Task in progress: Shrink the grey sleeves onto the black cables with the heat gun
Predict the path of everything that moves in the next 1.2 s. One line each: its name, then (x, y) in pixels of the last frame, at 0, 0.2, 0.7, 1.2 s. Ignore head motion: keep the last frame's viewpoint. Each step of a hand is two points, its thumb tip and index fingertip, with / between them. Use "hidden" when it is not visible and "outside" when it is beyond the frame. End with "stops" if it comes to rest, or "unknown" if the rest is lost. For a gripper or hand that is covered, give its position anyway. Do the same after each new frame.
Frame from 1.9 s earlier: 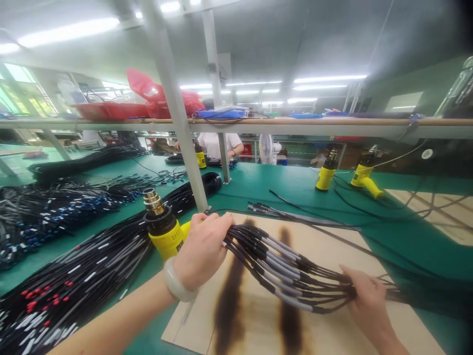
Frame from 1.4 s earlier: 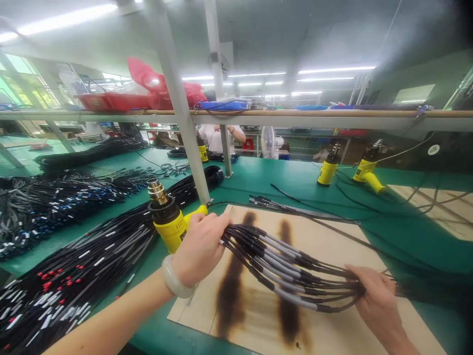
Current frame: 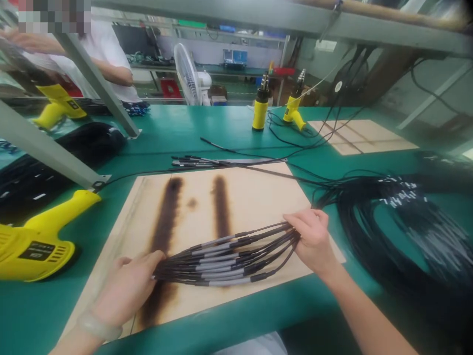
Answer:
large bundle of black cables with grey sleeves: (216, 262) (219, 262) (222, 266) (197, 274)
left hand: (147, 272)/(165, 265) (151, 272)/(167, 263) (149, 278)/(167, 272) outside
right hand: (296, 224)/(284, 220) (299, 227)/(286, 221) (305, 238)/(286, 234) (250, 223)/(251, 217)

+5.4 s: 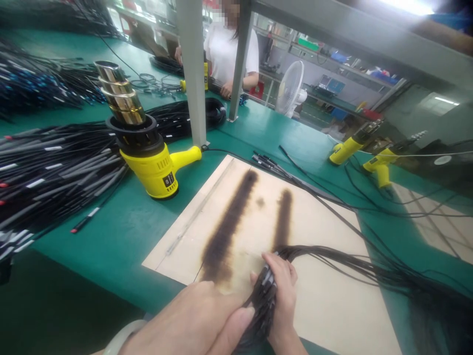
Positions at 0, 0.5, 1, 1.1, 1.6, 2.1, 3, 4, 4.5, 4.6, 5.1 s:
large bundle of black cables with grey sleeves: (262, 296) (259, 282) (253, 286) (247, 284) (242, 271) (238, 276) (246, 273) stops
yellow heat gun: (150, 163) (150, 163) (150, 163) (150, 163) (150, 163) (150, 163) (150, 163) (215, 157) (254, 174) (268, 174) (266, 157)
single black cable with grey sleeve: hidden hidden hidden hidden hidden (243, 254) (245, 235) (238, 248) (238, 248) (238, 248) (246, 243)
right hand: (257, 276)/(266, 257) (259, 267)/(267, 250) (256, 268)/(266, 247) (254, 267)/(265, 244) (247, 279)/(251, 241) (258, 254)/(255, 246) (243, 232)/(241, 239) (284, 241)/(300, 208) (249, 199)/(248, 173) (255, 199)/(258, 174) (238, 192)/(251, 172)

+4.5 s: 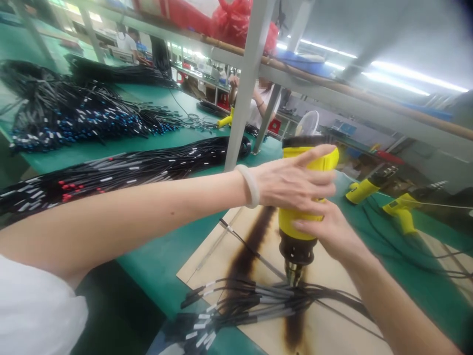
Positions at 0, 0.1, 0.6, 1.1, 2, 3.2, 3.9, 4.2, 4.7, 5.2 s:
yellow heat gun: (302, 205) (307, 206) (303, 192) (299, 193) (301, 197) (303, 197) (303, 195) (305, 196) stops
left hand: (322, 191)/(330, 212) (300, 189)/(326, 200) (233, 238)/(236, 237) (238, 237)/(234, 241) (238, 237)/(231, 241) (240, 237)/(231, 241) (235, 238)/(231, 241) stops
right hand: (291, 223)/(287, 203) (294, 224)/(294, 204) (276, 216)/(286, 202) (273, 220)/(282, 205) (270, 224)/(281, 210) (270, 226)/(281, 213) (270, 223)/(281, 211) (270, 224)/(283, 210) (272, 227)/(283, 210) (274, 225)/(285, 215)

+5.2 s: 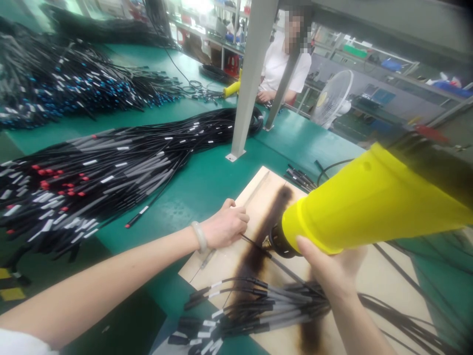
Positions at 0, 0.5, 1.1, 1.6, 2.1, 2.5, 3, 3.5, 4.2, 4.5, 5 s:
yellow heat gun: (361, 202) (362, 203) (364, 203) (366, 204) (369, 205) (371, 204) (372, 205) (382, 180) (252, 170) (208, 165) (195, 177)
single black cable with grey sleeve: (285, 268) (285, 267) (285, 267) (285, 267) (286, 268) (286, 269) (286, 267) (285, 276) (285, 276) (281, 263) (278, 259)
left hand: (242, 233)/(237, 237) (245, 233)/(236, 237) (241, 234)/(237, 238) (244, 233)/(235, 238) (243, 234)/(236, 239) (241, 235)/(234, 240) (241, 236)/(233, 242) (241, 198)/(250, 164) (246, 191)/(237, 163) (223, 189)/(209, 167) (212, 196)/(203, 176)
right hand: (296, 231)/(311, 216) (293, 234)/(316, 214) (294, 234)/(319, 211) (296, 234)/(322, 212) (296, 235)/(321, 213) (297, 235)/(320, 216) (298, 235)/(320, 220) (304, 225)/(325, 203) (292, 326)/(290, 291) (291, 269)/(290, 264) (288, 267)/(291, 272)

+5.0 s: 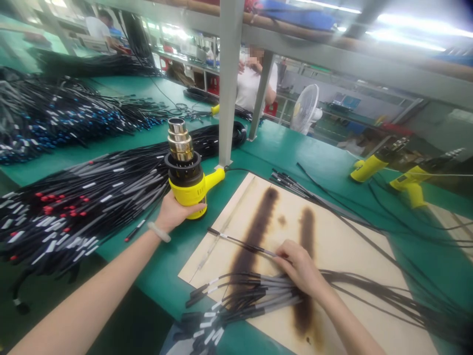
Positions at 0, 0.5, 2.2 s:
single black cable with grey sleeve: (269, 253) (268, 257) (283, 281)
right hand: (278, 258)/(280, 262) (280, 261)/(281, 266) (302, 290)/(297, 295)

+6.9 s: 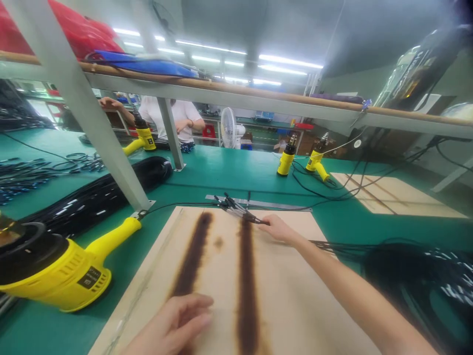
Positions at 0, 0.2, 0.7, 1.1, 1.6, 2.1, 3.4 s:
small bundle of black cables with grey sleeves: (240, 211) (248, 213) (228, 248) (212, 275) (210, 274) (212, 277) (216, 287)
left hand: (210, 308)/(212, 296) (225, 252)/(230, 261) (226, 231)/(226, 232) (181, 279)/(190, 274) (173, 305)/(173, 276) (180, 287)/(191, 267) (141, 329)/(147, 336)
right hand: (259, 227)/(267, 231) (270, 227)/(276, 234) (267, 275)/(264, 273) (269, 278)/(267, 267) (302, 272)/(301, 261) (283, 284)/(277, 278) (241, 341)/(238, 334)

